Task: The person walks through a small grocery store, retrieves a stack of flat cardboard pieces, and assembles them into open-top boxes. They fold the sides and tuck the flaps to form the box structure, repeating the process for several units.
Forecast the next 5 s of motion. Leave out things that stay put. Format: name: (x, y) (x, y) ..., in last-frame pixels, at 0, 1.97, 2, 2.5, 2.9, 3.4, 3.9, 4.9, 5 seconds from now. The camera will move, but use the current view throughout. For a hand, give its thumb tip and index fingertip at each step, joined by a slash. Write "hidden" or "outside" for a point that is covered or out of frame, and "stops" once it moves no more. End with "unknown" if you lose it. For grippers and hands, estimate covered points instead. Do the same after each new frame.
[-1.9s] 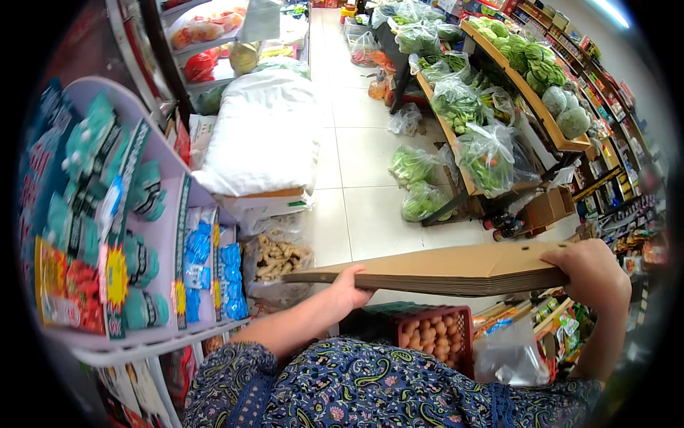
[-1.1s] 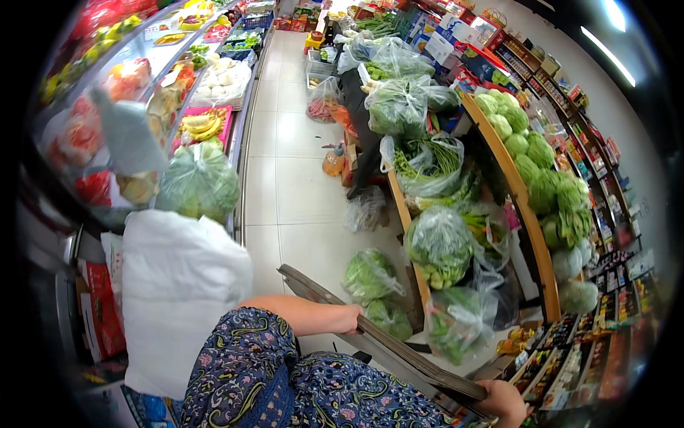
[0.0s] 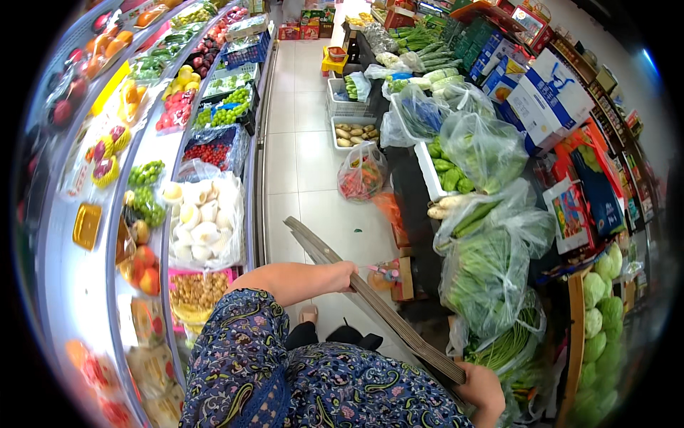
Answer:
stack of flat cardboard box blanks: (379, 307) (311, 32) (311, 31) (311, 25) (314, 19) (327, 12) (344, 7) (359, 3) (359, 3)
left hand: (358, 273)/(354, 275) (308, 42)/(307, 45) (309, 41)/(308, 43) (310, 32)/(310, 34) (315, 28)/(315, 30) (332, 20)/(331, 22) (346, 14)/(346, 15) (358, 6)/(357, 8) (356, 7)/(355, 9)
right hand: (454, 388)/(454, 369) (327, 17)/(329, 19) (326, 16)/(328, 18) (321, 17)/(322, 20) (322, 8)/(323, 12) (328, 2)/(330, 5) (347, 1)/(348, 3) outside/(368, 1) outside

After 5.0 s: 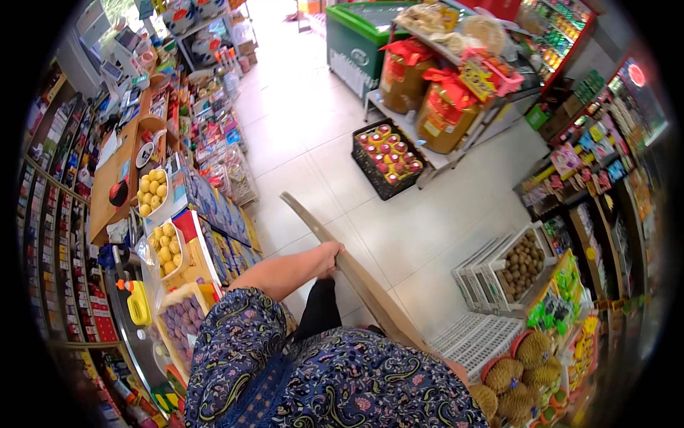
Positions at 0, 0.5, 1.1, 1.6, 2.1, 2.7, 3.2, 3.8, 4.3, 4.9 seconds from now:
stack of flat cardboard box blanks: (361, 280) (322, 190) (299, 110) (303, 76) (322, 69) (338, 73) stops
left hand: (342, 252)/(340, 251) (298, 151)/(300, 154) (270, 84)/(271, 90) (288, 55)/(288, 59) (316, 49)/(314, 52) (339, 54)/(335, 59) (339, 55)/(335, 61) (334, 55)/(332, 61) (327, 59)/(327, 63) (321, 57)/(320, 61)
right hand: (433, 368)/(432, 356) (372, 211)/(375, 205) (334, 81)/(332, 79) (326, 58)/(328, 55) (340, 66)/(344, 64) (356, 76)/(363, 75) (346, 63)/(352, 62) (343, 61)/(347, 61) (338, 64)/(343, 63) (345, 59)/(348, 57)

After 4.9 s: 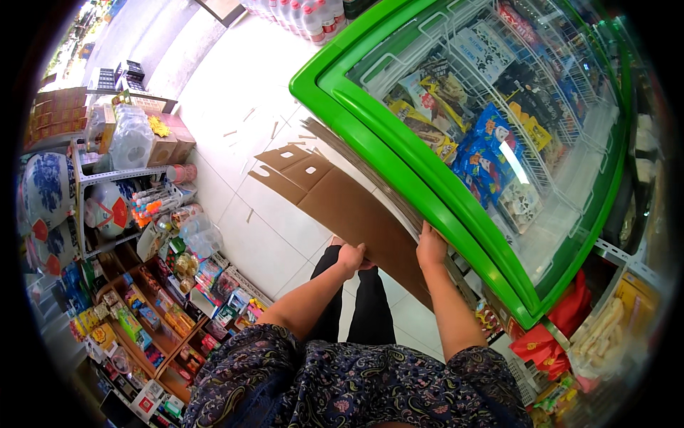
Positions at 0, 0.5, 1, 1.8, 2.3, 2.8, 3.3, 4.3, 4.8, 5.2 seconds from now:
black and brown pomegranate cardboard box: (353, 219) (331, 240) (256, 273) hidden hidden hidden (449, 17) (456, 53) (483, 57) (504, 55)
left hand: (365, 245)/(366, 247) (337, 268)/(340, 270) (194, 291)/(225, 280) (111, 5)/outside unknown
right hand: (423, 236)/(427, 221) (409, 262)/(416, 245) (325, 326)/(325, 311) unknown

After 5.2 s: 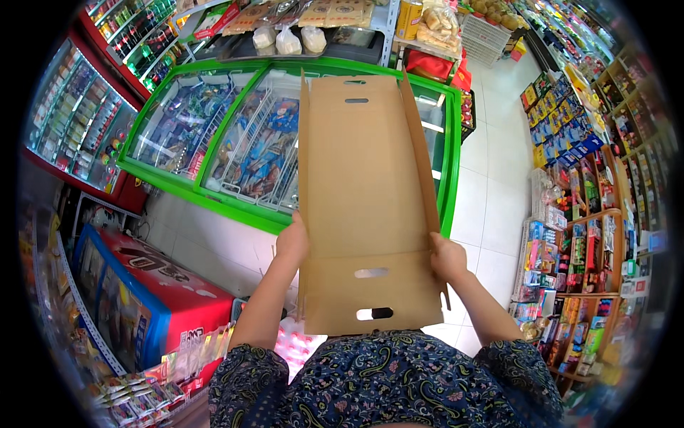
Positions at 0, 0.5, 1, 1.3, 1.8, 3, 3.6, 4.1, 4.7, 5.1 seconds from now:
black and brown pomegranate cardboard box: (366, 182) (370, 186) (364, 181) (367, 176) (369, 171) (368, 170) (372, 165) (370, 165) (362, 165) (363, 164)
left hand: (305, 235)/(293, 215) (293, 263)/(308, 244) (312, 259)/(309, 249) (337, 247)/(330, 246) (360, 243)/(374, 231) (370, 242)/(377, 237) (337, 239)/(319, 219) (305, 251)/(309, 246) (307, 256)/(310, 243) (305, 250)/(308, 242)
right hand: (439, 251)/(434, 234) (444, 278)/(437, 270) (418, 248)/(428, 240) (416, 243)/(427, 237) (408, 241)/(421, 238) (429, 253)/(425, 239) (420, 253)/(419, 245) (422, 251)/(422, 244) (434, 249)/(434, 246) (436, 247)/(436, 245)

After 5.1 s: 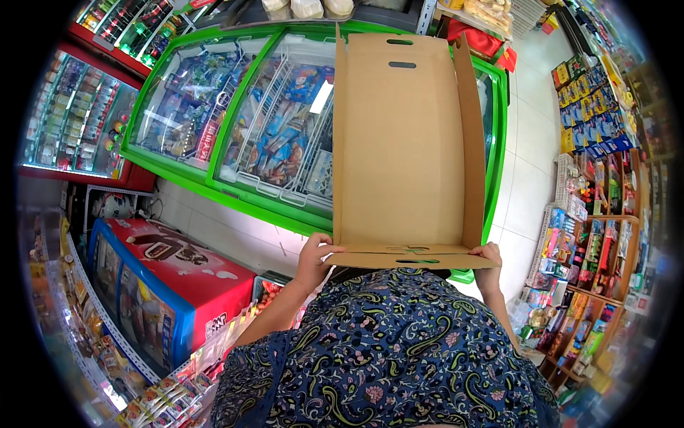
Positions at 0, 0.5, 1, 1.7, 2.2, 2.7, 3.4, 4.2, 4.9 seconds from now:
black and brown pomegranate cardboard box: (405, 160) (408, 151) (411, 137) (407, 139) (404, 150) (408, 161) (414, 161) (409, 158) (402, 159)
left hand: (339, 257)/(343, 249) (341, 248)/(337, 243) (344, 237)/(334, 231) (359, 240)/(371, 217) (368, 241)/(373, 237) (364, 254)/(373, 244) (372, 262)/(380, 254) (363, 254)/(364, 250) (362, 242)/(366, 238)
right hand: (474, 256)/(474, 255) (464, 253)/(473, 240) (469, 227)/(483, 225) (451, 242)/(450, 217) (453, 246)/(438, 233) (437, 268)/(431, 252) (415, 258)/(410, 252) (420, 249)/(423, 246) (412, 249)/(413, 249)

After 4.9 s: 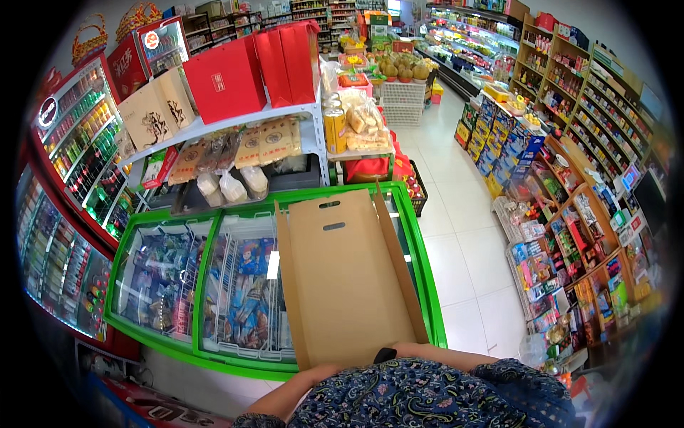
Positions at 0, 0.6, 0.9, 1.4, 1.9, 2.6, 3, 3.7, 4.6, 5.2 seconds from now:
black and brown pomegranate cardboard box: (348, 297) (352, 301) (354, 301) (355, 303) (353, 298) (345, 287) (360, 280) (357, 305) (334, 317) (330, 310)
left hand: (341, 372)/(345, 369) (342, 387)/(353, 375) (341, 388)/(353, 376) (339, 390)/(350, 377) (331, 373)/(318, 345) (334, 383)/(312, 367) (284, 367)/(274, 350) (272, 262)/(270, 253) (329, 394)/(328, 391) (355, 369)/(348, 366)
right hand: (388, 361)/(390, 361) (400, 350)/(400, 346) (422, 316)/(425, 307) (419, 316)/(421, 314) (423, 309)/(423, 307) (404, 365)/(400, 349) (507, 292)/(496, 291) (459, 381)/(457, 365) (444, 328)/(437, 325) (397, 337)/(402, 331)

